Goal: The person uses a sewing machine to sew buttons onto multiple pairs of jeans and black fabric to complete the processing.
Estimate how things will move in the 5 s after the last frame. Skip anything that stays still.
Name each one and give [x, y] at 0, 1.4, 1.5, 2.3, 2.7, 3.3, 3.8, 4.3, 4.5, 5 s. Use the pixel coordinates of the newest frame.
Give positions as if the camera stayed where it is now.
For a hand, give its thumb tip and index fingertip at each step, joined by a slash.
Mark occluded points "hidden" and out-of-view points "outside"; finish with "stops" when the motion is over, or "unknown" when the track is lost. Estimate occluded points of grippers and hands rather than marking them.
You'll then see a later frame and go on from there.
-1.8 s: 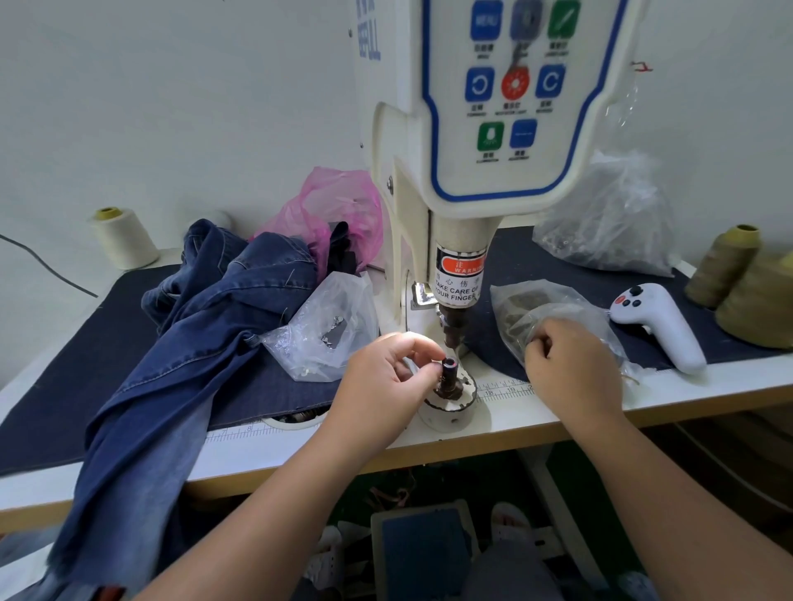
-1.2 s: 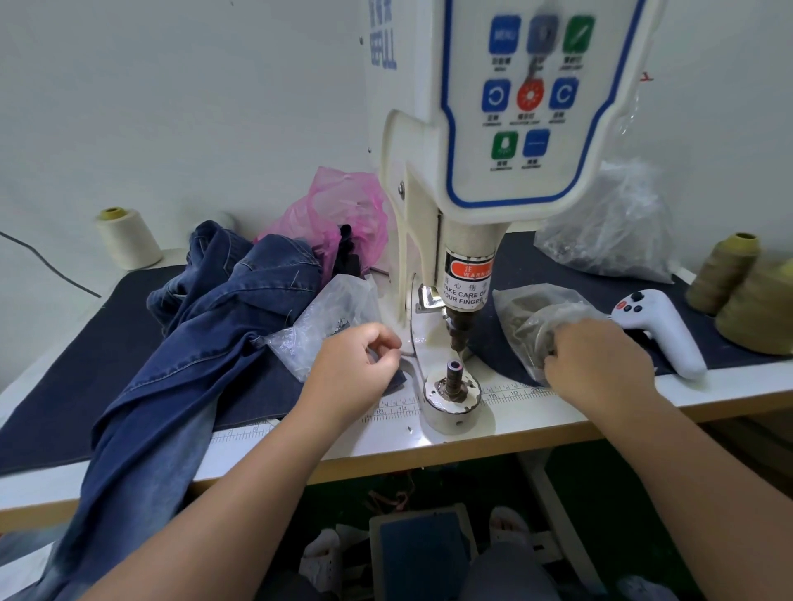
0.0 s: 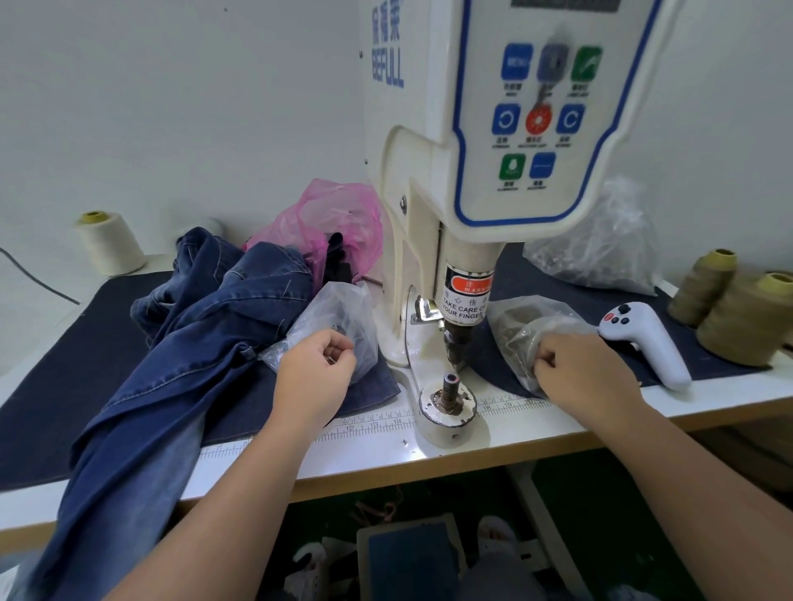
dark blue jeans: [192, 366] [192, 366] [192, 366] [192, 366] [192, 366] [192, 366] [192, 366] [192, 366] [192, 366] [243, 332]
small brass rivet cap: hidden [458, 380] [456, 380] [453, 364] [454, 364] [455, 364] [454, 362] hidden hidden hidden
left hand: [346, 350]/[354, 353] [457, 381]/[463, 397] [455, 379]/[458, 402] [449, 364]/[455, 370] [447, 366]/[456, 370] [449, 373]/[457, 367] [444, 377]/[451, 368] [411, 372]/[434, 361] [334, 313]/[350, 316] [272, 313]/[222, 277]
right hand: [546, 354]/[540, 365] [467, 375]/[466, 388] [466, 380]/[463, 391] [477, 390]/[468, 397] [482, 394]/[472, 405] [477, 404]/[469, 416] [483, 413]/[473, 423] [466, 417]/[456, 428] [453, 418]/[444, 428] [425, 420]/[420, 432]

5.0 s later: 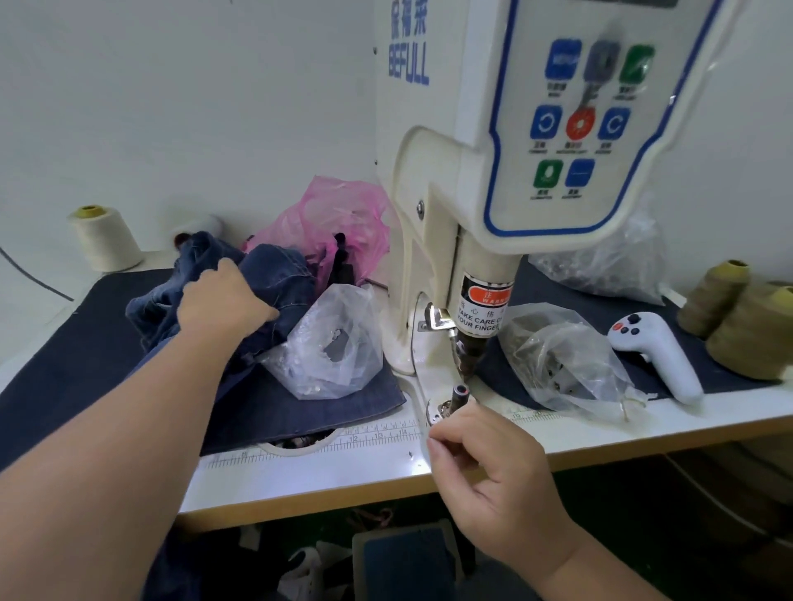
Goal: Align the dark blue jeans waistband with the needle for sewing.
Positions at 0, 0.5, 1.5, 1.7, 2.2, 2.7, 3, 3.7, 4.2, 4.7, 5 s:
dark blue jeans: [242, 335] [167, 274] [346, 429] [366, 457] [340, 492] [342, 525] [314, 508] [376, 581] [370, 598] [388, 554] [390, 570]
left hand: [272, 315]/[221, 277] [225, 274]/[196, 261] [309, 380]/[290, 322] [344, 415]/[328, 407] [303, 522]/[244, 437] [324, 449]/[298, 394] [232, 421]/[210, 359] [419, 530]/[431, 460] [444, 545]/[421, 525] [447, 469]/[473, 442] [440, 494]/[463, 499]
right hand: [435, 435]/[429, 447] [398, 445]/[390, 446] [427, 436]/[393, 386] [464, 460]/[419, 404] [419, 470]/[475, 368] [418, 461]/[408, 469] [491, 428]/[488, 383] [446, 475]/[416, 491] [465, 497]/[451, 517] [487, 441]/[476, 461] [485, 455]/[461, 465]

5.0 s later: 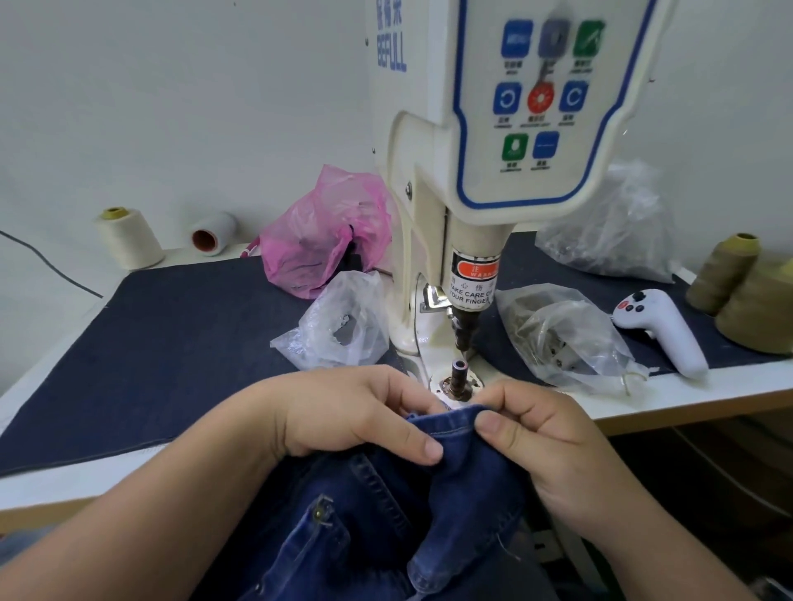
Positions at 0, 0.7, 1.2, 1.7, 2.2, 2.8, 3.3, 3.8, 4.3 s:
dark blue jeans: [390, 520] [409, 482] [414, 469] [420, 469] [430, 499] [453, 476] [483, 470] [453, 452] [450, 451]
left hand: [435, 454]/[456, 458] [442, 357]/[429, 386] [443, 368]/[422, 379] [441, 371]/[430, 378] [443, 405]/[434, 443] [462, 375]/[472, 414] [484, 388]/[492, 423] [431, 368]/[405, 395] [436, 368]/[405, 390]
right hand: [476, 417]/[456, 429] [492, 366]/[498, 353] [482, 372]/[506, 360] [493, 365]/[503, 354] [521, 417]/[532, 407] [500, 441]/[465, 395] [542, 430]/[540, 425] [485, 372]/[494, 382] [494, 373]/[490, 357]

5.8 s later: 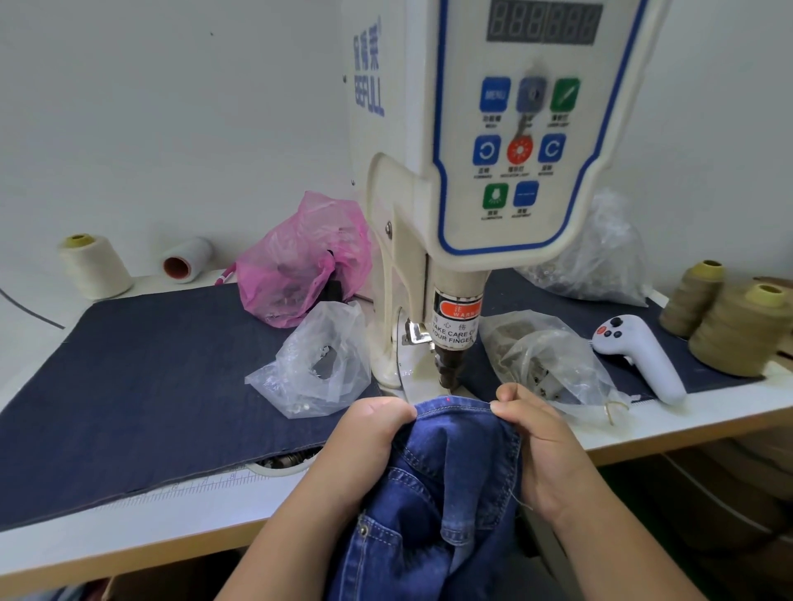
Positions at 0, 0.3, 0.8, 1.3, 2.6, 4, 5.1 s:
left hand: [417, 412]/[395, 431] [418, 413]/[396, 430] [419, 410]/[405, 433] [419, 406]/[412, 425] [414, 404]/[403, 422] [414, 405]/[404, 423] [413, 404]/[409, 415]

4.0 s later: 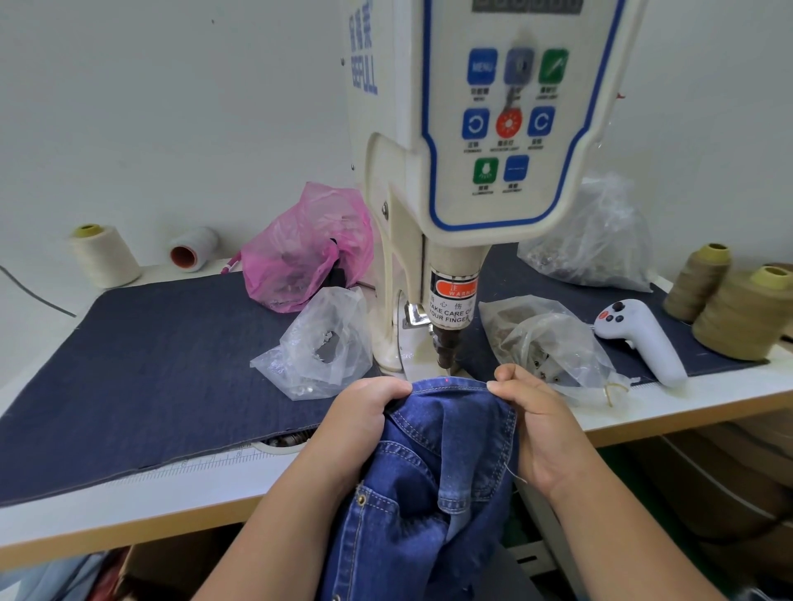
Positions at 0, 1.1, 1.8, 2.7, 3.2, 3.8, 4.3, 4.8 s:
dark blue jeans: [421, 489] [422, 491] [423, 489] [256, 489] [247, 464] [86, 344] [170, 400] [142, 389]
small brass rivet cap: hidden [443, 379] [443, 379] [387, 335] [358, 340] hidden hidden hidden
left hand: [414, 386]/[404, 403] [413, 385]/[410, 396] [411, 382]/[405, 411] [228, 415]/[215, 319] [251, 584]/[230, 421] [177, 261]/[122, 206] [218, 280]/[180, 250] [329, 343]/[329, 343]
right hand: [483, 391]/[501, 385] [481, 390]/[500, 387] [483, 391]/[501, 389] [325, 437]/[331, 384] [262, 411]/[240, 403] [119, 556]/[167, 430] [375, 491]/[365, 457] [552, 351]/[544, 352]

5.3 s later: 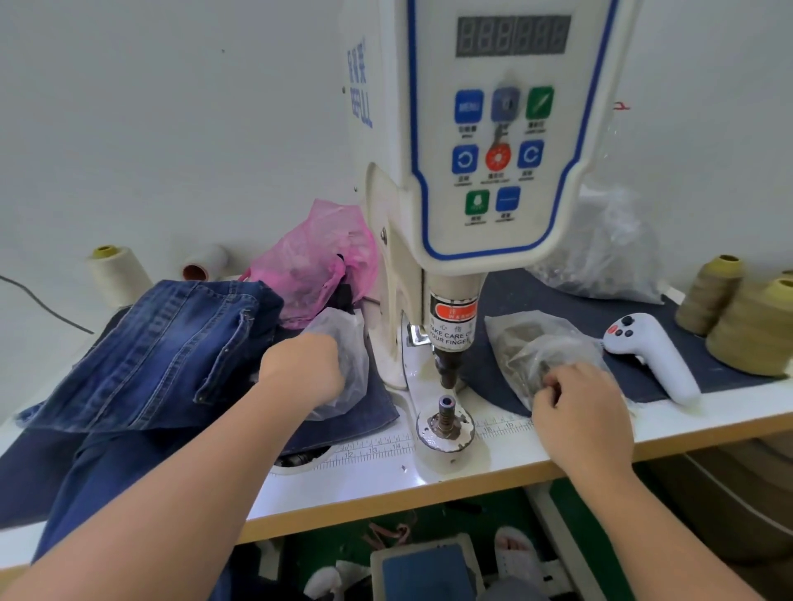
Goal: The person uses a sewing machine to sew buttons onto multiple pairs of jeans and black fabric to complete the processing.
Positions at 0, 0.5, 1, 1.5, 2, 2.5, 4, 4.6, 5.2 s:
small silver rivet post: hidden [415, 378] [449, 395] [449, 394] [449, 395] [447, 400] [447, 400] [447, 400] hidden
small brass rivet cap: hidden hidden hidden hidden hidden hidden hidden [474, 393] [450, 403]
left hand: [329, 361]/[326, 360] [413, 382]/[419, 389] [444, 395]/[454, 395] [446, 398]/[459, 395] [447, 399]/[463, 400] [368, 360]/[379, 366] [358, 372]/[364, 371] [436, 398]/[441, 421] [448, 399]/[449, 436]
right hand: [553, 388]/[547, 395] [554, 384]/[547, 392] [553, 384]/[545, 392] [554, 386]/[548, 395] [555, 384]/[548, 394] [554, 386]/[557, 392] [523, 341]/[520, 364] [476, 380]/[468, 407] [453, 409]/[444, 418]

